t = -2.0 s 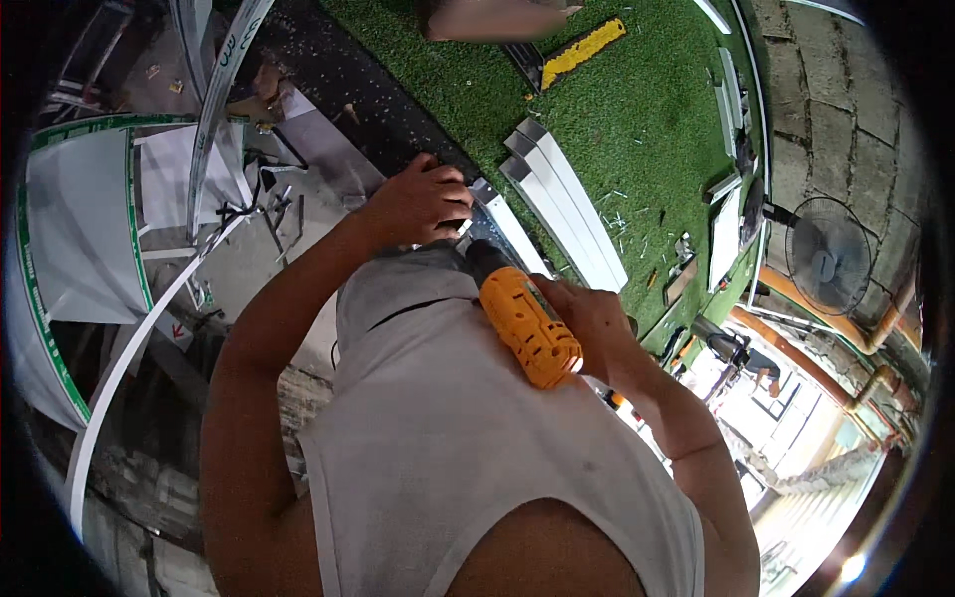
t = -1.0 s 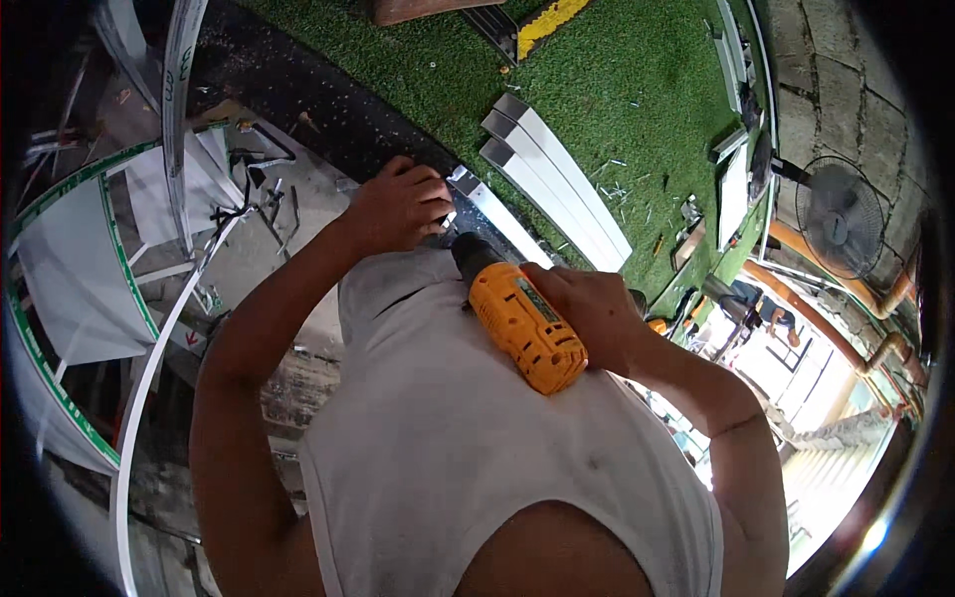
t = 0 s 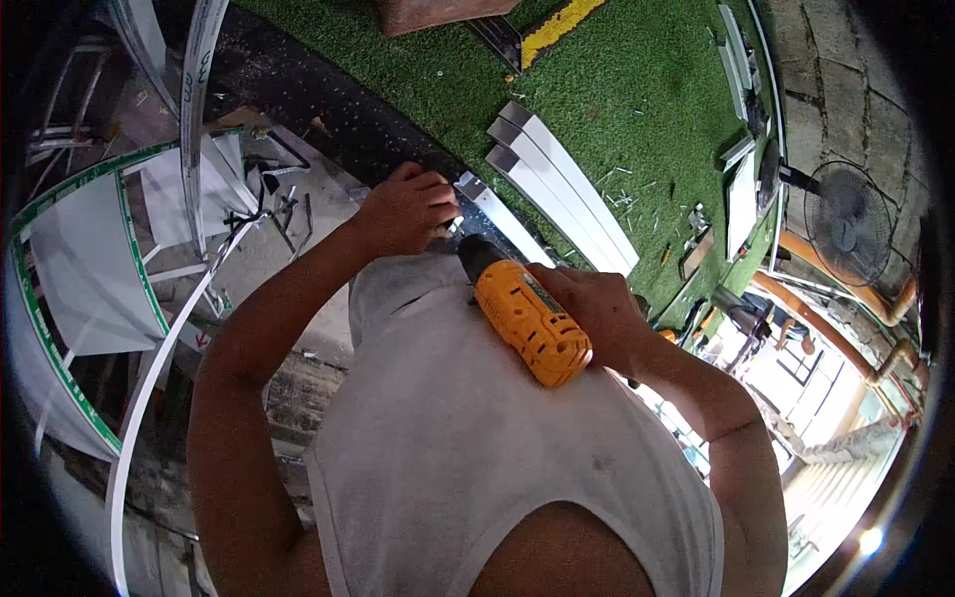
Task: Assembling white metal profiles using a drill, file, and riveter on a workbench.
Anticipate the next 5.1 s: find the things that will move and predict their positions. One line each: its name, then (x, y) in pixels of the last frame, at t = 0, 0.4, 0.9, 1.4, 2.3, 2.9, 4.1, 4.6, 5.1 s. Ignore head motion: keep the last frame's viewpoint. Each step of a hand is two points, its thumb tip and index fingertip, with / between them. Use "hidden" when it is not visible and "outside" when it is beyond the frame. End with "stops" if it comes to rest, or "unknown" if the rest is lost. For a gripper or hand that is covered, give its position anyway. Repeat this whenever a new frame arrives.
orange cordless drill with black and grey chuck: (528, 318) (529, 312) (531, 309) (531, 308) (531, 304) (501, 295) (645, 392) (646, 408) (629, 405)
small metal angle bracket: (454, 224) (454, 223) (453, 222) (454, 220) (453, 221) (449, 217) (600, 328) (642, 360) (641, 342)
left hand: (443, 231)/(451, 214) (444, 229)/(453, 214) (444, 228)/(455, 212) (442, 228)/(454, 210) (443, 230)/(453, 211) (439, 223)/(446, 213) (573, 350)/(613, 308) (619, 377)/(644, 350) (636, 365)/(650, 337)
right hand: (541, 317)/(534, 280) (546, 316)/(530, 272) (539, 313)/(528, 267) (535, 315)/(528, 268) (540, 317)/(531, 264) (538, 319)/(526, 269) (633, 410)/(624, 381) (605, 420)/(617, 392) (591, 411)/(611, 393)

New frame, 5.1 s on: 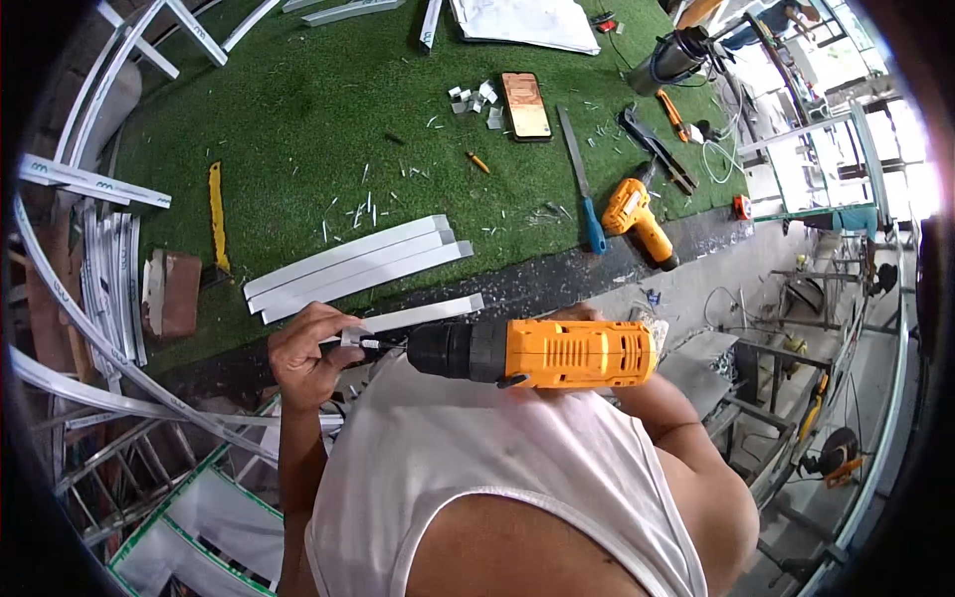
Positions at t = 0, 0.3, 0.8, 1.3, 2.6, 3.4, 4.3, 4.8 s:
orange cordless drill with black and grey chuck: (552, 352) (551, 347) (514, 269) (521, 257) stops
black hand riveter: (654, 146) (654, 146) (654, 146) (654, 146) (394, 258) (427, 332) stops
small metal angle bracket: (352, 337) (351, 338) (317, 308) hidden (319, 272) stops
left hand: (372, 358)/(355, 324) (365, 357)/(351, 323) (314, 314)/(313, 301) (316, 324)/(316, 313) (381, 327)/(365, 321) (384, 385)/(369, 369) stops
right hand: (530, 391)/(525, 356) (535, 372)/(530, 334) (531, 276)/(518, 232) (564, 226)/(558, 191) (448, 289)/(423, 256) (527, 137)/(549, 114) (523, 140)/(542, 121) (524, 141)/(538, 120)

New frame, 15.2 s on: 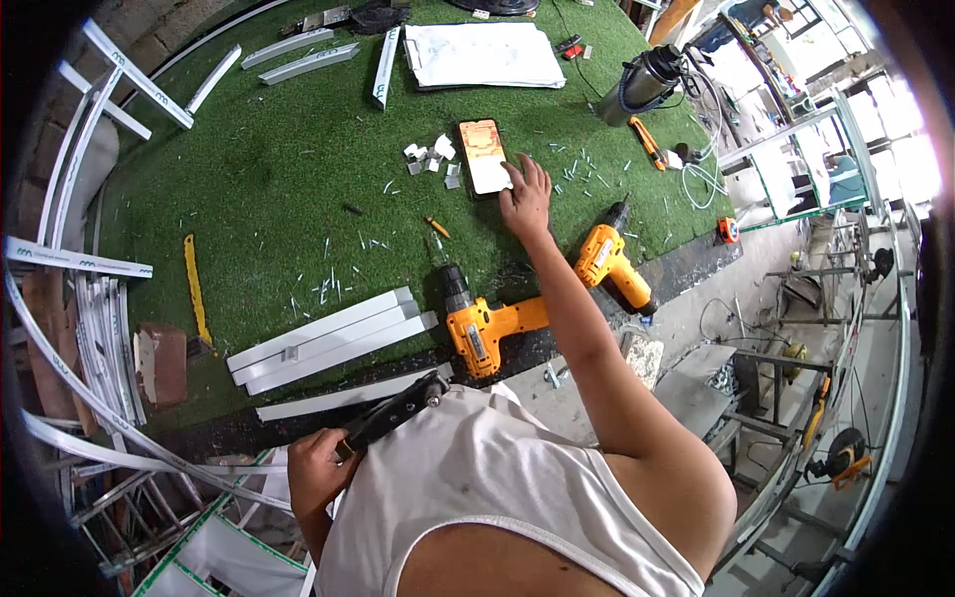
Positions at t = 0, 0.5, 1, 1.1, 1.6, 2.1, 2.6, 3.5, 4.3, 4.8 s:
black hand riveter: (392, 413) (394, 412) (392, 411) (392, 410) (396, 409) (284, 409) (334, 405) (489, 472) (391, 456) (376, 451)
small silver blind rivet: hidden hidden hidden hidden hidden hidden hidden (341, 236) (276, 500) (289, 431)
left hand: (358, 456)/(346, 439) (357, 455)/(347, 438) (355, 454)/(346, 438) (355, 454)/(346, 438) (359, 455)/(346, 438) (298, 462)/(286, 463) (315, 476)/(305, 465) (330, 275)/(328, 270) (263, 493)/(270, 491) (320, 475)/(319, 446)
right hand: (503, 189)/(503, 166) (511, 191)/(510, 175) (500, 189)/(502, 163) (502, 183)/(508, 156) (501, 177)/(521, 147) (435, 265)/(428, 229) (376, 420)/(342, 392) (505, 497)/(503, 467) (407, 481)/(406, 463) (385, 470)/(389, 455)

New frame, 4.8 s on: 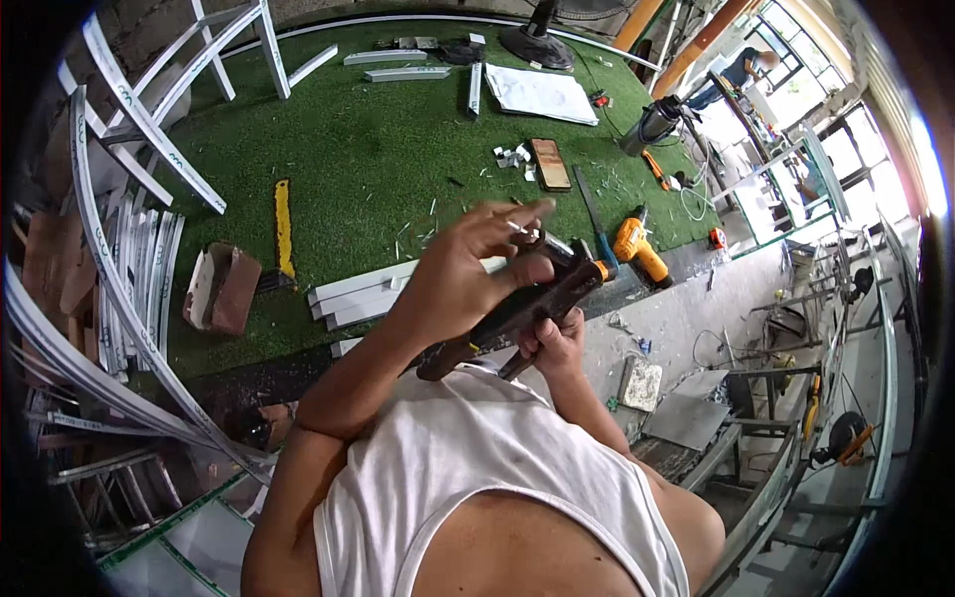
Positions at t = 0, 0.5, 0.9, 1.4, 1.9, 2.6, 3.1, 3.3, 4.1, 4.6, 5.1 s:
black hand riveter: (522, 315) (602, 316) (588, 320) (506, 319) (449, 354) (423, 356) (412, 349) (398, 341) (399, 326) stops
small metal angle bracket: (393, 284) (393, 284) (363, 305) (327, 331) (340, 350) (353, 346) (349, 346) (349, 350) hidden hidden hidden
left hand: (538, 264)/(537, 243) (518, 359)/(509, 344) (410, 248)/(395, 254) (334, 329)/(333, 333) (346, 348)/(345, 348) (369, 346)/(358, 333) (371, 345)/(359, 334) (369, 347)/(358, 337) (367, 351)/(347, 334) stops
right hand: (533, 327)/(529, 323) (609, 347)/(578, 281) (586, 343)/(579, 305) (505, 336)/(498, 317) (439, 361)/(447, 359) (398, 348)/(422, 356) (388, 347)/(420, 348) (382, 347)/(419, 339) (404, 353)/(421, 328) (427, 329)/(428, 310) (411, 340)/(434, 316)

